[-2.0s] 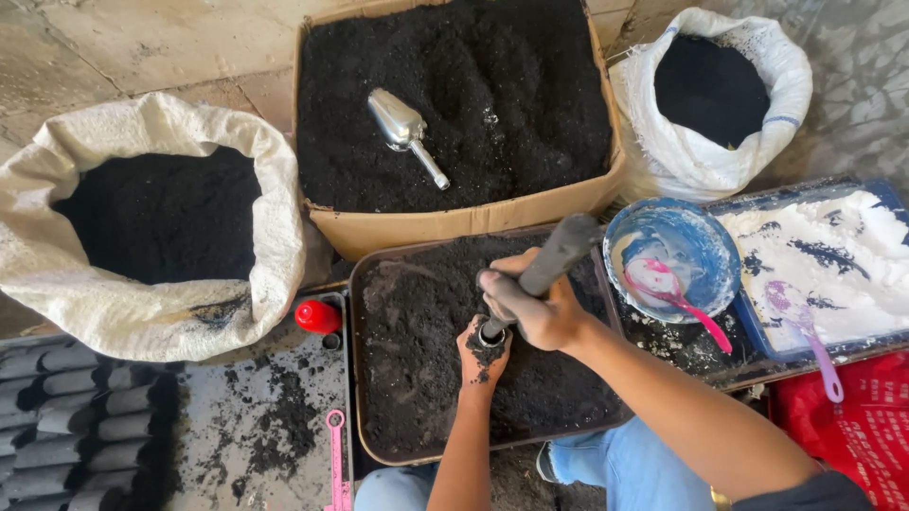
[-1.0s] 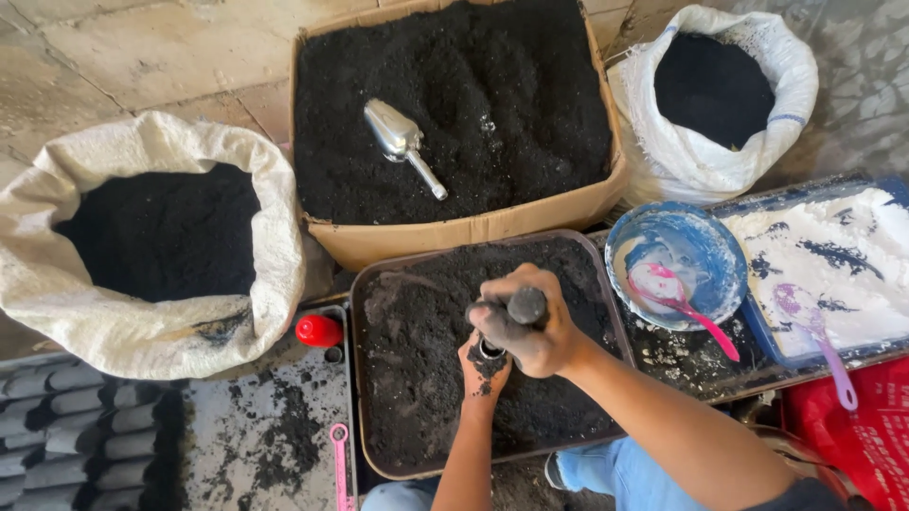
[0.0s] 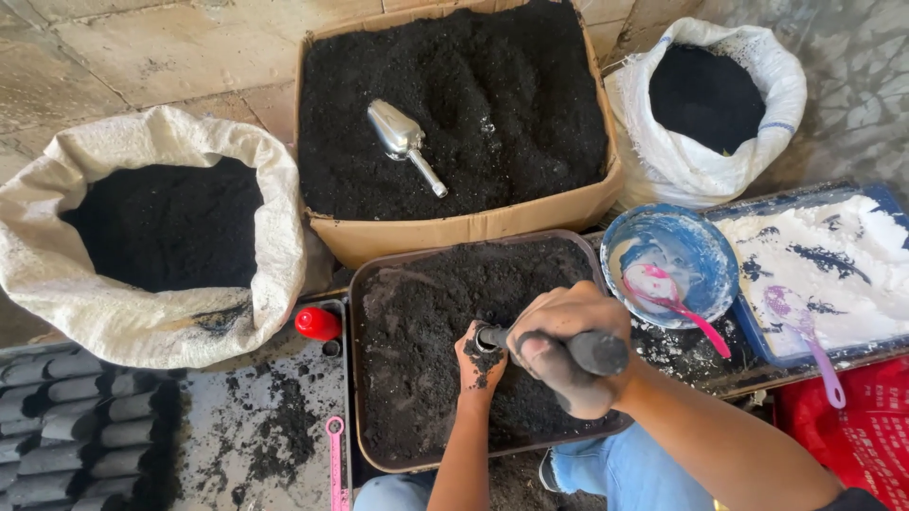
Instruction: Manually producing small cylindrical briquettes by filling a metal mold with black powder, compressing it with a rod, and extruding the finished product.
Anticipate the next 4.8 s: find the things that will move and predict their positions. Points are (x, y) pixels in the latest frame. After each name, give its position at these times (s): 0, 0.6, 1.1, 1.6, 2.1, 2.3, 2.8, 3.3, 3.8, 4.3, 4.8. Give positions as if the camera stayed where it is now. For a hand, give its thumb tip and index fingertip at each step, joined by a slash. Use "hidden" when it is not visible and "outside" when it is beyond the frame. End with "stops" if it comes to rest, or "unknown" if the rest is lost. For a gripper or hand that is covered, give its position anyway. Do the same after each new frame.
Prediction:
long dark tamping rod: (540, 345) (517, 303) (519, 301) (512, 322) (517, 320) (534, 317) (516, 319) (522, 323) (512, 315) (498, 326) (504, 320)
right hand: (519, 337)/(523, 377) (484, 284)/(512, 323) (479, 267)/(516, 315) (473, 297)/(510, 341) (482, 295)/(517, 342) (510, 283)/(533, 339) (486, 293)/(521, 340) (507, 289)/(523, 343) (478, 281)/(511, 337) (455, 309)/(494, 347) (466, 292)/(496, 339)

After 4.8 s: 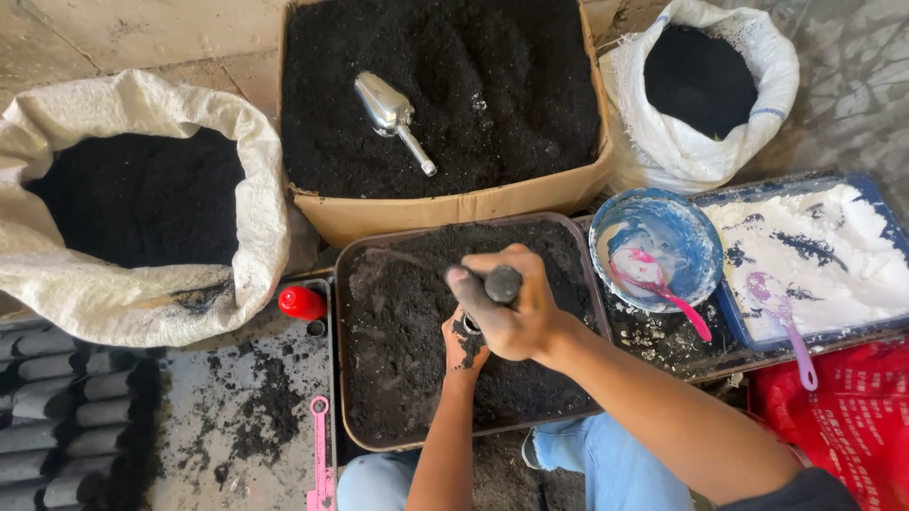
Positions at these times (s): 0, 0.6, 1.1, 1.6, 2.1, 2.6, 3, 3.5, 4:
long dark tamping rod: (490, 299) (506, 301) (505, 295) (490, 278) (516, 280) (500, 289) (498, 295) (504, 316) (595, 302)
shiny metal tube mold: (470, 325) (471, 324) (473, 322) (473, 322) (472, 323) (473, 326) (473, 327) (472, 326) (490, 328)
left hand: (482, 310)/(483, 334) (483, 311)/(480, 335) (482, 310)/(479, 332) (479, 312)/(480, 329) (476, 312)/(475, 335) (486, 313)/(481, 331) (483, 311)/(482, 331) (480, 305)/(485, 329) (468, 347)/(472, 348)
right hand: (453, 270)/(481, 319) (479, 269)/(500, 322) (474, 267)/(499, 316) (455, 249)/(486, 295) (577, 211)/(544, 279) (524, 246)/(509, 305) (517, 264)/(511, 311) (521, 320)/(511, 338) (618, 299)/(615, 302)

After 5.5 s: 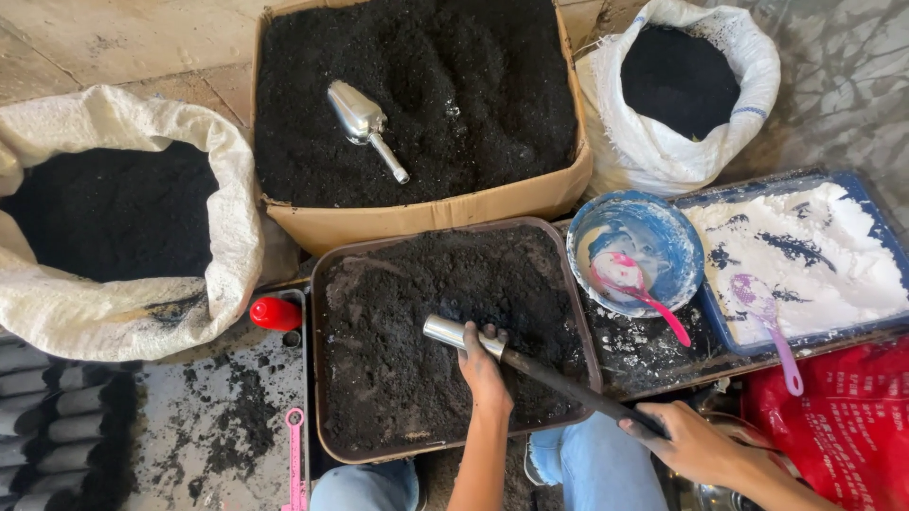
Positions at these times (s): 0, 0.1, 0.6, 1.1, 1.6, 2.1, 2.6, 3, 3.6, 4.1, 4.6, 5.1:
shiny metal tube mold: (463, 336) (465, 338) (463, 339) (463, 340) (463, 342) (465, 342) (466, 349) (469, 352) (474, 355) (476, 356) stops
black cylindrical briquette: hidden hidden hidden hidden hidden (419, 326) (422, 334) (424, 340) stops
left hand: (469, 327)/(468, 322) (472, 325)/(469, 320) (469, 328)/(470, 329) (470, 328)/(471, 329) (470, 332)/(471, 332) (471, 332)/(471, 329) (470, 338)/(472, 338) (472, 341)/(478, 349) (476, 343)/(481, 348) (479, 346)/(484, 351) stops
right hand: (620, 424)/(620, 422) (621, 424)/(623, 422) (615, 425)/(612, 433) (614, 425)/(611, 431) (608, 425)/(604, 444) (598, 416)/(596, 431) (607, 415)/(623, 405) (610, 417)/(625, 403) (612, 419)/(618, 427) (615, 417)/(626, 409) (618, 416)/(631, 411) (611, 409)/(625, 409)

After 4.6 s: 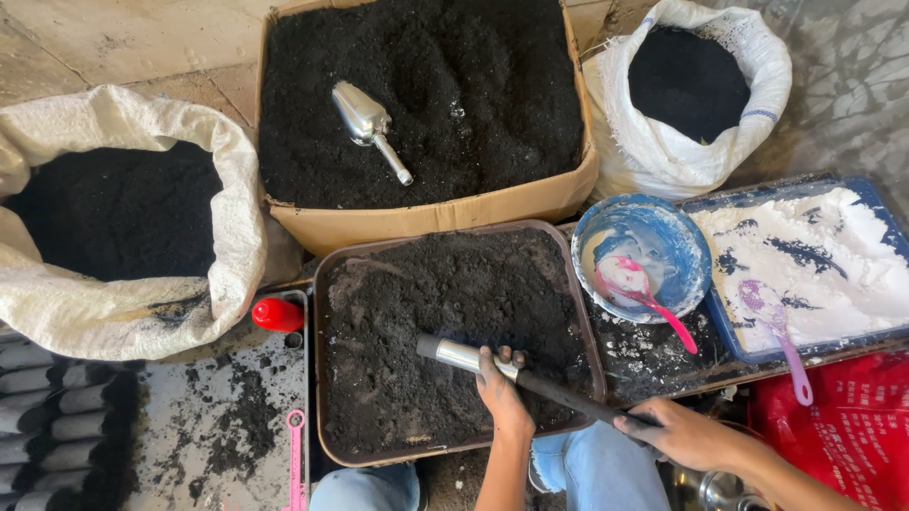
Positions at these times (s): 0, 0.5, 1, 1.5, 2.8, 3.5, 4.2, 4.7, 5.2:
long dark tamping rod: (568, 399) (565, 394) (574, 391) (566, 361) (496, 315) stops
shiny metal tube mold: (477, 361) (483, 361) (508, 360) (362, 303) (379, 323) stops
black cylindrical briquette: (428, 346) (429, 344) (435, 344) (435, 344) (410, 326) (396, 330) (164, 407) (43, 462) hidden
left hand: (483, 350)/(486, 356) (488, 350)/(491, 356) (507, 349)/(515, 354) (369, 294)/(362, 300) (402, 326)/(418, 332) (398, 328)/(396, 333) (184, 406)/(161, 401) (51, 457)/(1, 491) (121, 410)/(52, 424)
right hand: (622, 424)/(635, 419) (615, 416)/(630, 416) (636, 421)/(649, 415) (625, 407)/(624, 399) (449, 358)/(457, 334) (428, 359)/(446, 327) (432, 360)/(441, 338) (432, 363)/(447, 345) (440, 364)/(452, 347)

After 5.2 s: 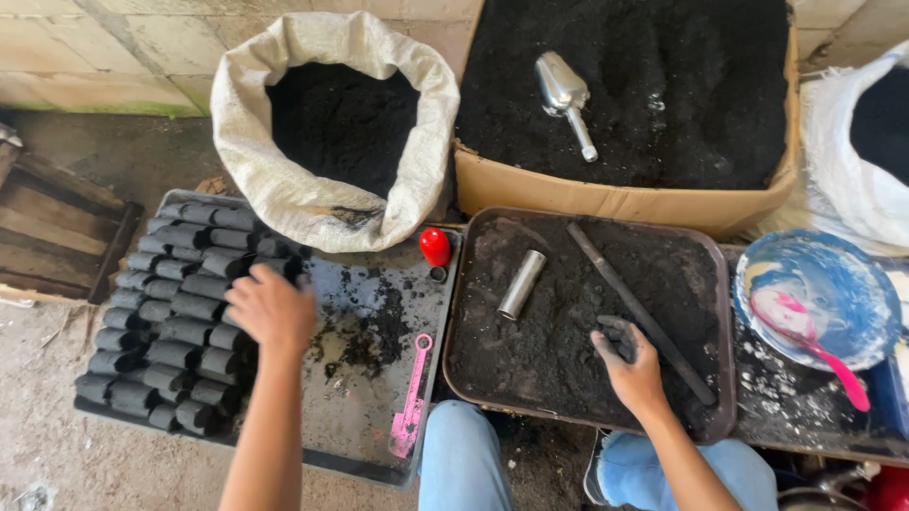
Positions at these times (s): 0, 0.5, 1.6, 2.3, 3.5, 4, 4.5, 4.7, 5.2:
long dark tamping rod: (641, 312) (641, 312) (583, 240) (620, 242) stops
shiny metal tube mold: (521, 284) (521, 284) (500, 244) stops
left hand: (305, 286)/(260, 278) (579, 361)/(568, 324) (518, 278)/(515, 253) (577, 286)/(573, 263) (571, 291)/(564, 264) (539, 288)/(541, 264) (569, 268)/(536, 243) (574, 262)/(549, 240) (587, 297)/(594, 277)
right hand: (590, 335)/(600, 324) (587, 355)/(620, 311) (636, 267)/(631, 249) (604, 297)/(616, 270) (616, 301)/(643, 266) (572, 346)/(570, 320) (634, 288)/(665, 276) (611, 273)/(643, 255) (588, 315)/(593, 292)

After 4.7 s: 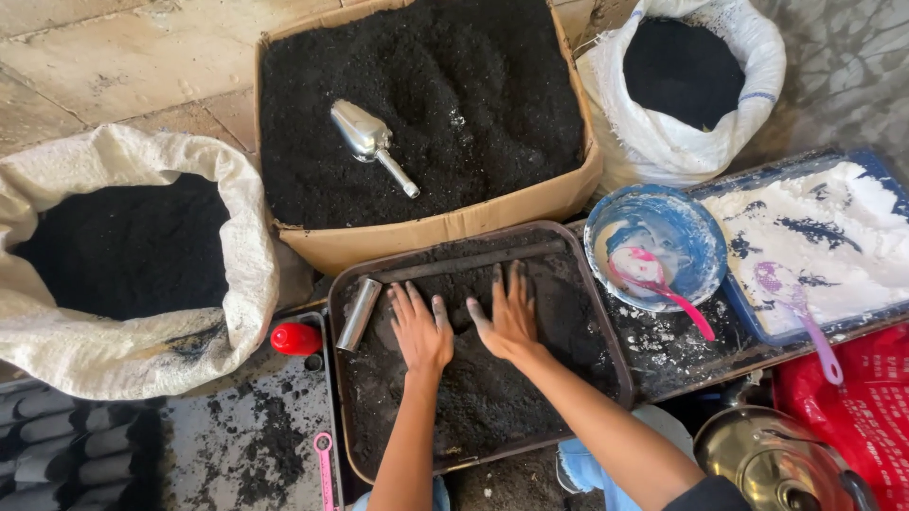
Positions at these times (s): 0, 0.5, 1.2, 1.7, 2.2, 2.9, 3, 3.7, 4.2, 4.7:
left hand: (437, 300)/(410, 284) (452, 337)/(457, 310) (441, 323)/(438, 333) (424, 405)/(393, 354) (424, 398)/(379, 365) (444, 371)/(431, 338) (430, 373)/(421, 340) (412, 405)/(410, 372) (444, 348)/(421, 312) (431, 326)/(425, 300)
right hand: (469, 301)/(497, 269) (465, 351)/(462, 324) (451, 326)/(455, 316) (532, 367)/(535, 304) (539, 379)/(554, 320) (473, 429)/(471, 342) (480, 410)/(478, 334) (440, 414)/(460, 326) (461, 374)/(440, 308) (441, 320)/(448, 312)

